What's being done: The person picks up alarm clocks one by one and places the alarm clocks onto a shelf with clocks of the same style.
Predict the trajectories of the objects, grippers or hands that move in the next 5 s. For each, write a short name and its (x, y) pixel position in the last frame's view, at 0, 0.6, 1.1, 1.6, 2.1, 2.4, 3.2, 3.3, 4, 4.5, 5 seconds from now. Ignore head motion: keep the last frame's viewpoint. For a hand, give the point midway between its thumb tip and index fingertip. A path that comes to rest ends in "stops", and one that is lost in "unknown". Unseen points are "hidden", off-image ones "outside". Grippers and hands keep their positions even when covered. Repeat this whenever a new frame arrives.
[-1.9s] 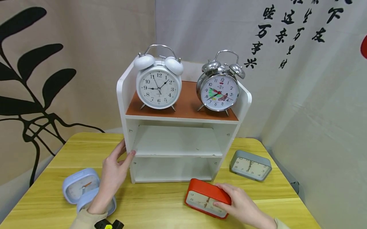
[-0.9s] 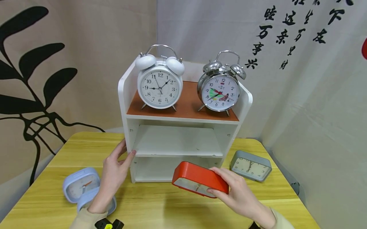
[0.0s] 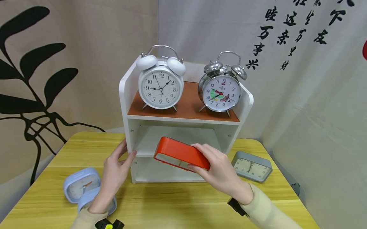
red rectangular alarm clock: (182, 155) (171, 147) (166, 142) (162, 140) (160, 139) (160, 139) (160, 137) stops
right hand: (185, 158) (175, 150) (169, 144) (164, 141) (162, 138) (161, 137) (161, 133) stops

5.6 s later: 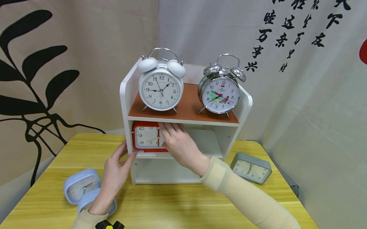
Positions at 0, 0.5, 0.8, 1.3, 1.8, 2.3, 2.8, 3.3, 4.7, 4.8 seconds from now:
right hand: (158, 132) (157, 133) (157, 133) (155, 140) (160, 151) (178, 158) (211, 154) (233, 151) (244, 159) (244, 159)

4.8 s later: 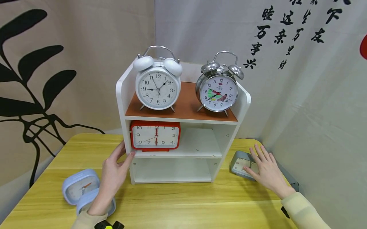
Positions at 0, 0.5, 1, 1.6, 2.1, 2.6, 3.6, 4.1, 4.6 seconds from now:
gray rectangular alarm clock: (250, 167) (250, 167) (250, 167) (250, 169) (250, 172) (248, 174) (233, 185) (226, 187) (219, 183)
right hand: (244, 157) (244, 157) (245, 159) (247, 163) (247, 166) (244, 170) (231, 183) (226, 185) (218, 180)

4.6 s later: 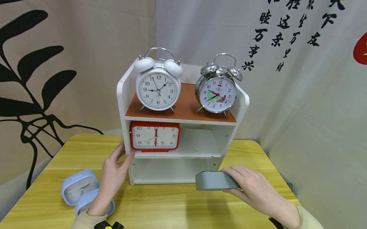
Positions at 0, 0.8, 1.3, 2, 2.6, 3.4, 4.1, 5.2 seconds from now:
gray rectangular alarm clock: (220, 181) (205, 168) (202, 161) (200, 154) (198, 150) (199, 146) stops
right hand: (217, 180) (206, 167) (203, 160) (199, 152) (196, 147) (195, 144) (193, 145) (190, 147)

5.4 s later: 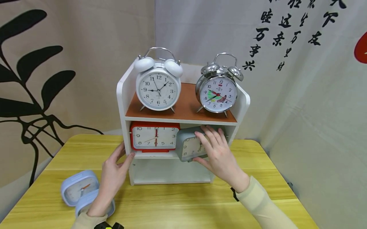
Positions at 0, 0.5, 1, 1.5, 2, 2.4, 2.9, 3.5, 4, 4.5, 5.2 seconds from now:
left hand: (128, 145) (127, 145) (127, 145) (127, 145) (127, 146) (127, 145) (128, 145) (127, 145) (127, 145) (125, 143) (114, 149)

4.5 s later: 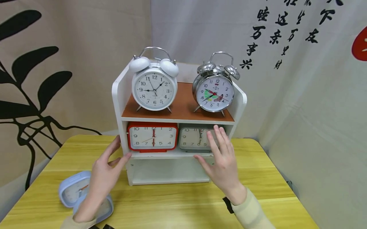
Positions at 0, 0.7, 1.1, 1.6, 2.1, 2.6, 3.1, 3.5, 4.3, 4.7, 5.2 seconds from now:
light blue square alarm clock: (93, 208) (93, 208) (93, 208) (93, 208) (93, 208) (93, 208) (93, 208) (95, 207) (102, 202) (116, 199) (129, 197)
left hand: (122, 143) (111, 150) (106, 154) (97, 162) (100, 175) (102, 185) (101, 191) (101, 194) (108, 193) (122, 193) (136, 190)
right hand: (198, 143) (225, 140) (224, 139) (220, 141) stops

